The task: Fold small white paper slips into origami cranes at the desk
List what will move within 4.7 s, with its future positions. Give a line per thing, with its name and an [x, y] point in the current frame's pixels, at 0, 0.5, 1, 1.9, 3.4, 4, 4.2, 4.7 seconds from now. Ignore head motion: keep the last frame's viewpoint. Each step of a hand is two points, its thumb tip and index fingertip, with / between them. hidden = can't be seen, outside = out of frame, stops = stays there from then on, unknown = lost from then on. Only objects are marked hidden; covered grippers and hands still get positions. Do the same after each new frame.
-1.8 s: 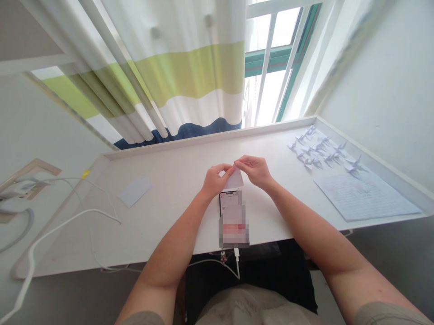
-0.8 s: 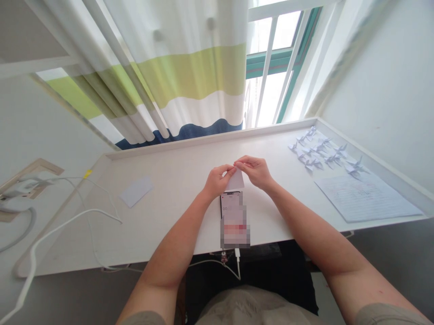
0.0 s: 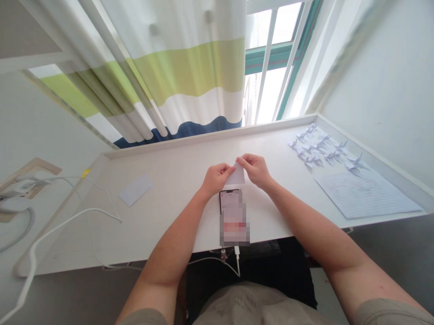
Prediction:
small white origami paper: [237, 175] [238, 175] [240, 169] [232, 151] [232, 159] [231, 160] [231, 163] [232, 167]
left hand: [237, 167]/[232, 175] [238, 167]/[234, 175] [236, 167]/[231, 176] [222, 156]/[223, 166] [222, 155]/[225, 161] [227, 161]/[225, 162] [227, 161]/[223, 164] [221, 167]/[223, 166]
right hand: [236, 158]/[239, 166] [235, 159]/[237, 167] [242, 152]/[242, 160] [240, 155]/[237, 154] [241, 153]/[246, 163] [235, 159]/[237, 163] [235, 162]/[237, 165] [240, 159]/[237, 161]

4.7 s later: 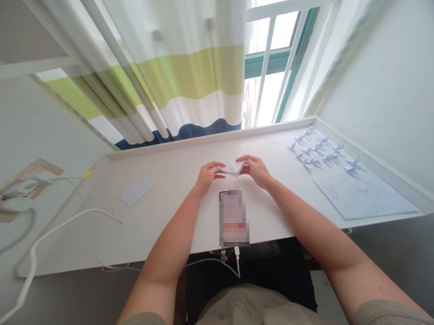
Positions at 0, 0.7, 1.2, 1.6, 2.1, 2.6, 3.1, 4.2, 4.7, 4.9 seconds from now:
small white origami paper: [233, 168] [223, 167] stops
left hand: [221, 168]/[224, 167] [216, 164]/[215, 161] stops
right hand: [240, 161]/[238, 163] [223, 194]/[227, 156] [230, 200]/[229, 158] [232, 201]/[224, 161] [229, 193]/[231, 154] [232, 187]/[228, 156] [230, 196]/[230, 154] [230, 193]/[226, 157] stops

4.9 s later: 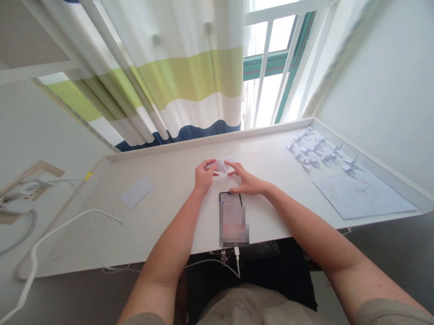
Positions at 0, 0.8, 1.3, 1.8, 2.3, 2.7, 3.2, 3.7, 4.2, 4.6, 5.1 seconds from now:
small white origami paper: [221, 166] [221, 166] [221, 166] [223, 166] [226, 168] [233, 166] [230, 166] [232, 166] [229, 158] [231, 164] [231, 168]
left hand: [217, 163]/[216, 161] [216, 164]/[216, 161] [218, 164]/[216, 162] [218, 164]/[216, 162] [222, 165]/[222, 163] [227, 167]/[226, 162] [224, 168]/[225, 163] [222, 166]/[227, 165] [222, 169]/[225, 161] [223, 166]/[224, 157] [230, 168]/[225, 158]
right hand: [229, 192]/[223, 160] [224, 193]/[221, 163] [230, 191]/[222, 165] [230, 182]/[225, 160] [234, 171]/[231, 154] [235, 165]/[232, 166] [235, 164]/[234, 166] [235, 164]/[237, 155] [237, 160]/[237, 150] [237, 161]/[235, 156] [236, 161]/[233, 159]

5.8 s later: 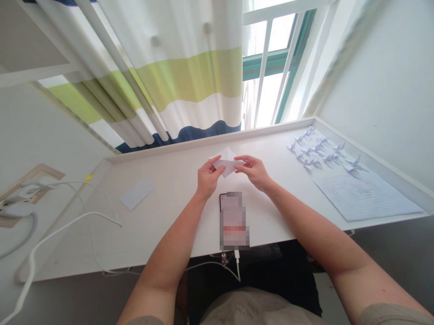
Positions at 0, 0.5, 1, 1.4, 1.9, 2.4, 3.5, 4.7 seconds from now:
left hand: [226, 166]/[221, 156] [224, 164]/[216, 155] [228, 167]/[224, 158] [230, 169]/[225, 160] [227, 166]/[222, 158] [229, 168]/[226, 161] [228, 167]/[224, 165] [223, 165]/[220, 160]

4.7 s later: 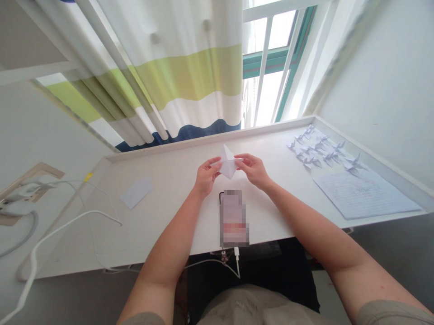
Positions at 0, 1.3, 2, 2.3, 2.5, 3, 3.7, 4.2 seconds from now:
left hand: [222, 163]/[220, 159] [230, 168]/[222, 161] [228, 165]/[221, 156] [229, 165]/[221, 154] [231, 167]/[221, 154] [226, 163]/[223, 159] stops

